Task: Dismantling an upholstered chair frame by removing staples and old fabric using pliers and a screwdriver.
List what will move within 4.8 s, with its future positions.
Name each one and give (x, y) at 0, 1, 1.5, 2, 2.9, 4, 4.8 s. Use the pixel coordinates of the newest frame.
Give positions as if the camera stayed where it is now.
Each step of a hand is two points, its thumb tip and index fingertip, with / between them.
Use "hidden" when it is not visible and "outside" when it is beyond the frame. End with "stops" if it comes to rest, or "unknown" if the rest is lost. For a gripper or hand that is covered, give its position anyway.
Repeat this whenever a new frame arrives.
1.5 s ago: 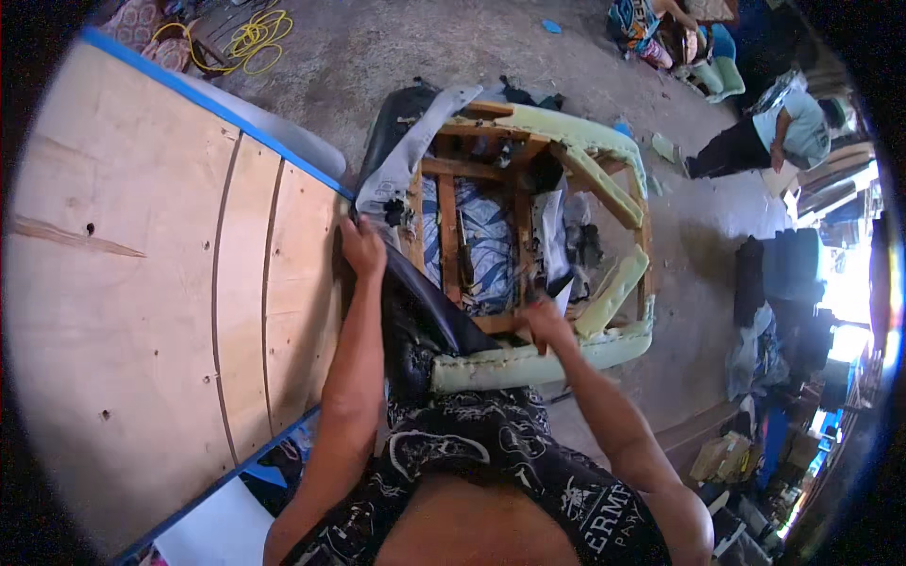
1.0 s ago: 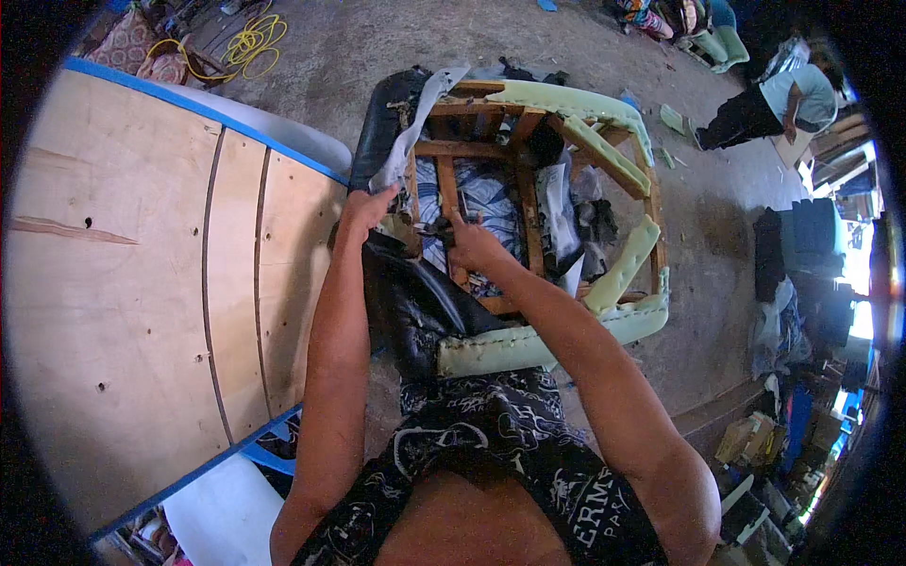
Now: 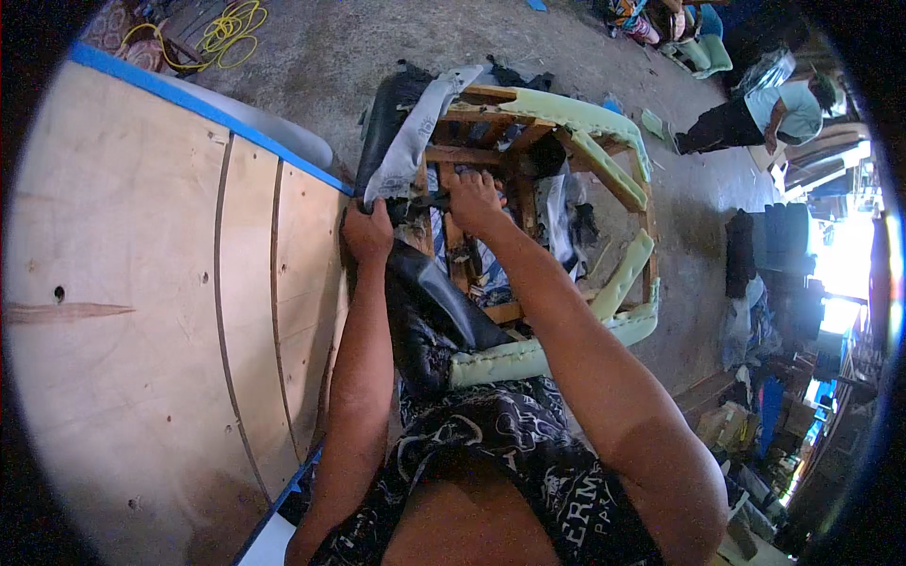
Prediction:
orange-handled pliers: (432, 201) (493, 287) (456, 210) (450, 199) (451, 241) (432, 228) (488, 233)
black vinyl upholstery with grey backing: (388, 241) (387, 240) (383, 247) (390, 240) (394, 225) (372, 216) (373, 221)
left hand: (379, 196)/(365, 198) (367, 196)/(352, 198) (369, 193)/(352, 198) (374, 193)/(357, 194) (413, 174)/(381, 164) (385, 166)/(378, 186) (383, 162)/(376, 184)
right hand: (455, 200)/(455, 177) (479, 302)/(488, 289) (454, 234)/(452, 197) (458, 214)/(453, 182) (440, 250)/(454, 238) (423, 232)/(425, 247) (478, 236)/(496, 223)

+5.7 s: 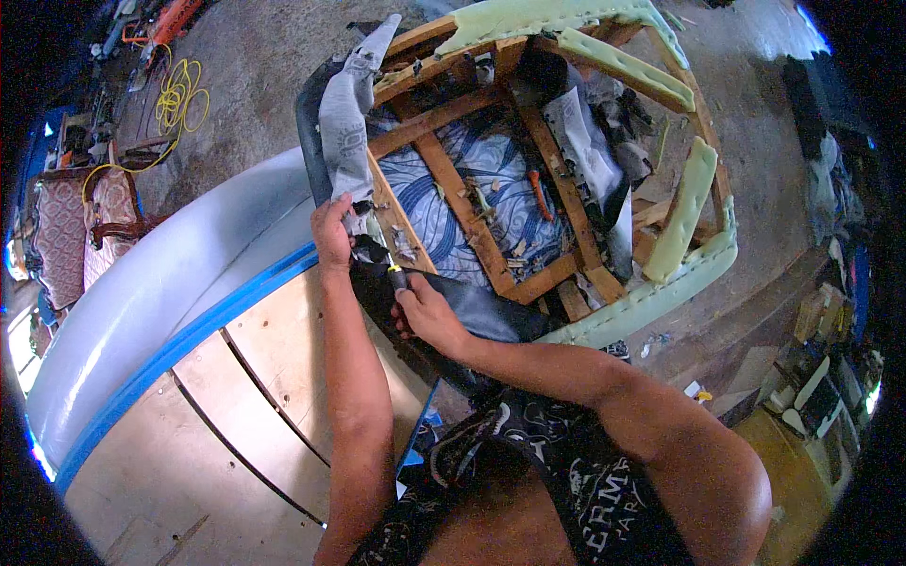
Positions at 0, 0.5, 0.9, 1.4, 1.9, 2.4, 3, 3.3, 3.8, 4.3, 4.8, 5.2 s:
black and yellow screwdriver: (396, 273) (441, 185) (401, 144) (390, 152) (458, 228) (449, 256) (448, 255) (442, 252) (448, 254) (452, 253) (446, 253) (427, 232)
black vinyl upholstery with grey backing: (362, 258) (370, 248) (361, 248) (364, 255) (362, 254) (362, 223) (350, 229) (356, 224) (363, 220) (352, 242) (359, 238) (353, 244)
left hand: (342, 192)/(349, 213) (346, 190)/(352, 201) (332, 191)/(340, 193) (332, 191)/(342, 198) (338, 190)/(346, 196) (378, 158)/(350, 172) (353, 169)/(362, 180) (337, 178)/(341, 172) (356, 142)/(368, 160) (327, 176)/(331, 189) (369, 190)/(357, 162) (355, 204)/(347, 195)
right hand: (399, 292)/(398, 291) (448, 209)/(450, 189) (407, 154)/(410, 125) (384, 142)/(399, 128) (459, 237)/(461, 243) (452, 273)/(467, 264) (441, 269)/(457, 269) (438, 267)/(454, 266) (438, 267)/(456, 265) (444, 267)/(456, 268) (446, 269)/(460, 267) (430, 252)/(436, 249)

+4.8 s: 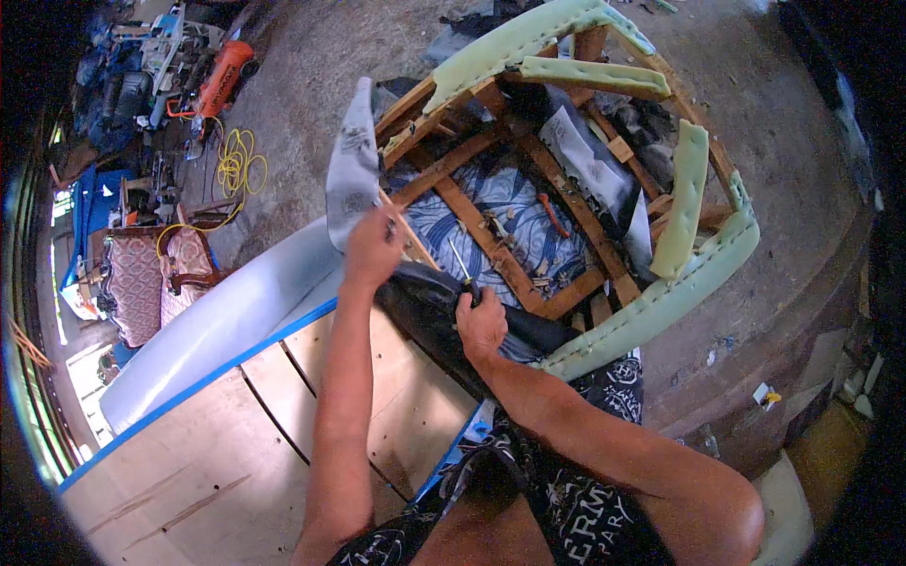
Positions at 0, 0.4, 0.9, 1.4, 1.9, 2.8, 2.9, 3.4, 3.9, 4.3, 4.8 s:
black and yellow screwdriver: (469, 282) (441, 265) (422, 281) (418, 282) (421, 275) (402, 264) (397, 266) (380, 216) (449, 258) (469, 235) (449, 249)
black vinyl upholstery with grey backing: (389, 276) (385, 281) (383, 290) (391, 286) (392, 284) (394, 280) (389, 286) (406, 267) (403, 270) stops
left hand: (390, 236)/(376, 216) (384, 249)/(377, 243) (386, 239)/(385, 233) (386, 227)/(382, 230) (384, 228)/(382, 231) (384, 239)/(383, 240) (383, 241)/(382, 242) (390, 235)/(380, 234) (396, 241)/(389, 218) (384, 243)/(384, 230) (390, 231)/(387, 230)
right hand: (470, 295)/(485, 293) (445, 281)/(455, 278) (426, 294)/(441, 289) (420, 295)/(439, 293) (423, 290)/(438, 286) (402, 273)/(416, 281) (401, 275)/(413, 285) (366, 211)/(368, 229) (454, 273)/(464, 259) (480, 249)/(485, 231) (454, 257)/(460, 243)

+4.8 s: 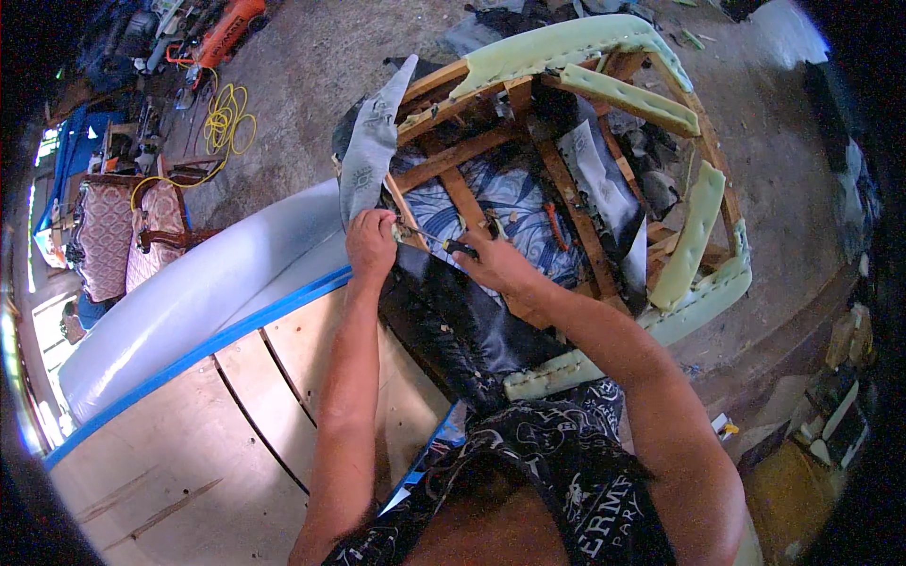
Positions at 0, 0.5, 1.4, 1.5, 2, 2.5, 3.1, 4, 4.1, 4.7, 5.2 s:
black and yellow screwdriver: (450, 246) (434, 261) (432, 234) (439, 235) (466, 209) (455, 202) (438, 186) stops
black vinyl upholstery with grey backing: (394, 259) (399, 259) (402, 260) (407, 257) (396, 259) (386, 252) (384, 251) (377, 251) (376, 253) (384, 255) (394, 252)
left hand: (390, 218)/(387, 216) (390, 219)/(386, 222) (390, 223)/(385, 224) (391, 223)/(387, 223) (401, 204)/(382, 214) (388, 194)/(379, 208) (382, 197)/(377, 211) (347, 238)/(341, 246) (347, 237)/(344, 245) (347, 236)/(343, 244) (354, 229)/(351, 233)
right hand: (456, 256)/(462, 241) (443, 276)/(441, 249) (440, 246)/(436, 225) (440, 248)/(437, 225) (467, 222)/(476, 200) (468, 205)/(467, 188) (448, 186)/(442, 176) (440, 189)/(440, 174) (446, 184)/(444, 174) (449, 193)/(443, 180) (441, 187)/(434, 175)

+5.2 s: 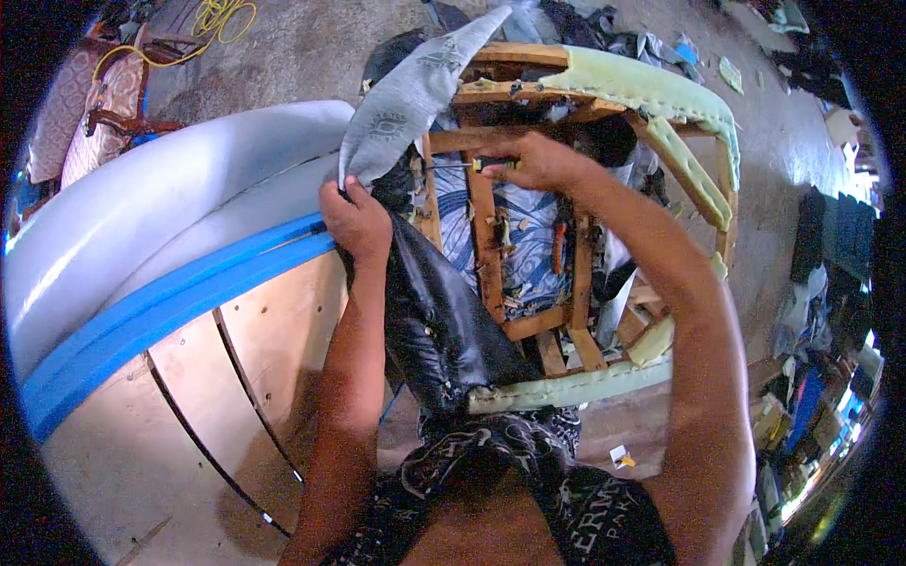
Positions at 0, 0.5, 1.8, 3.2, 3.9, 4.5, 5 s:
black and yellow screwdriver: (480, 166) (434, 143) (465, 164) (473, 205) (449, 199) (445, 236) (439, 230)
right hand: (487, 174)/(476, 154) (457, 142)/(451, 126) (474, 170)/(471, 146) (488, 227)/(474, 200) (450, 219)/(452, 191) (451, 258)/(449, 230) (450, 248)/(453, 220)

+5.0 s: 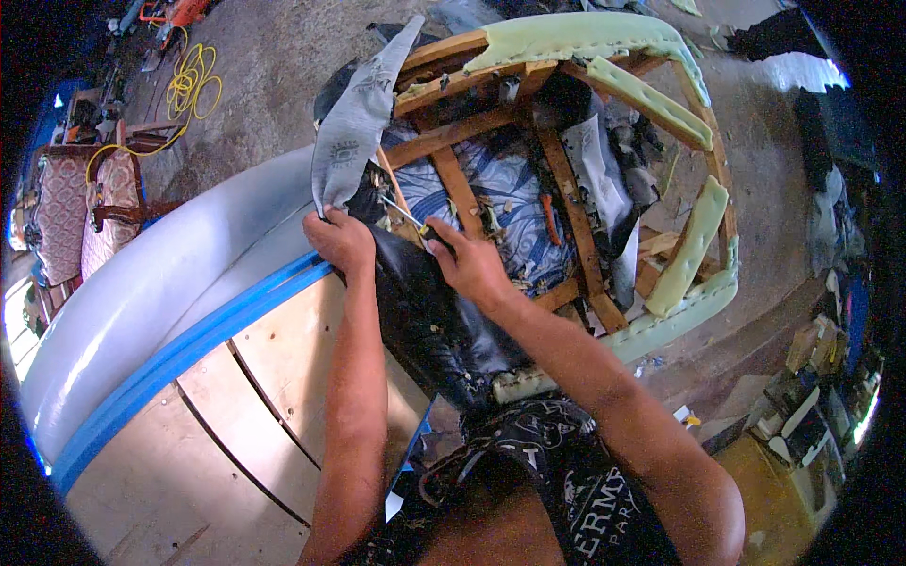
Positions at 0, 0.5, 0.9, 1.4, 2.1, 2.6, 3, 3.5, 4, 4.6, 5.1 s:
black and yellow screwdriver: (423, 231) (432, 187) (473, 254) (455, 197) (430, 153) (425, 158) (416, 169) (420, 166) (390, 157) (368, 178) (469, 263)
left hand: (330, 204)/(324, 211) (326, 208)/(314, 203) (366, 211)/(359, 200) (352, 199)/(342, 201) (355, 205)/(348, 208) (352, 207)/(346, 208) (359, 211)/(354, 211) (347, 209)/(342, 212) (354, 202)/(350, 205) (346, 197)/(340, 197) (359, 185)/(356, 171)
right hand: (437, 245)/(434, 218) (437, 198)/(432, 181) (483, 264)/(489, 251) (466, 210)/(469, 194) (436, 165)/(439, 143) (419, 162)/(445, 142) (414, 150)/(435, 151) (418, 160)/(431, 150) (390, 156)/(410, 124) (372, 192)/(398, 151) (475, 277)/(487, 268)

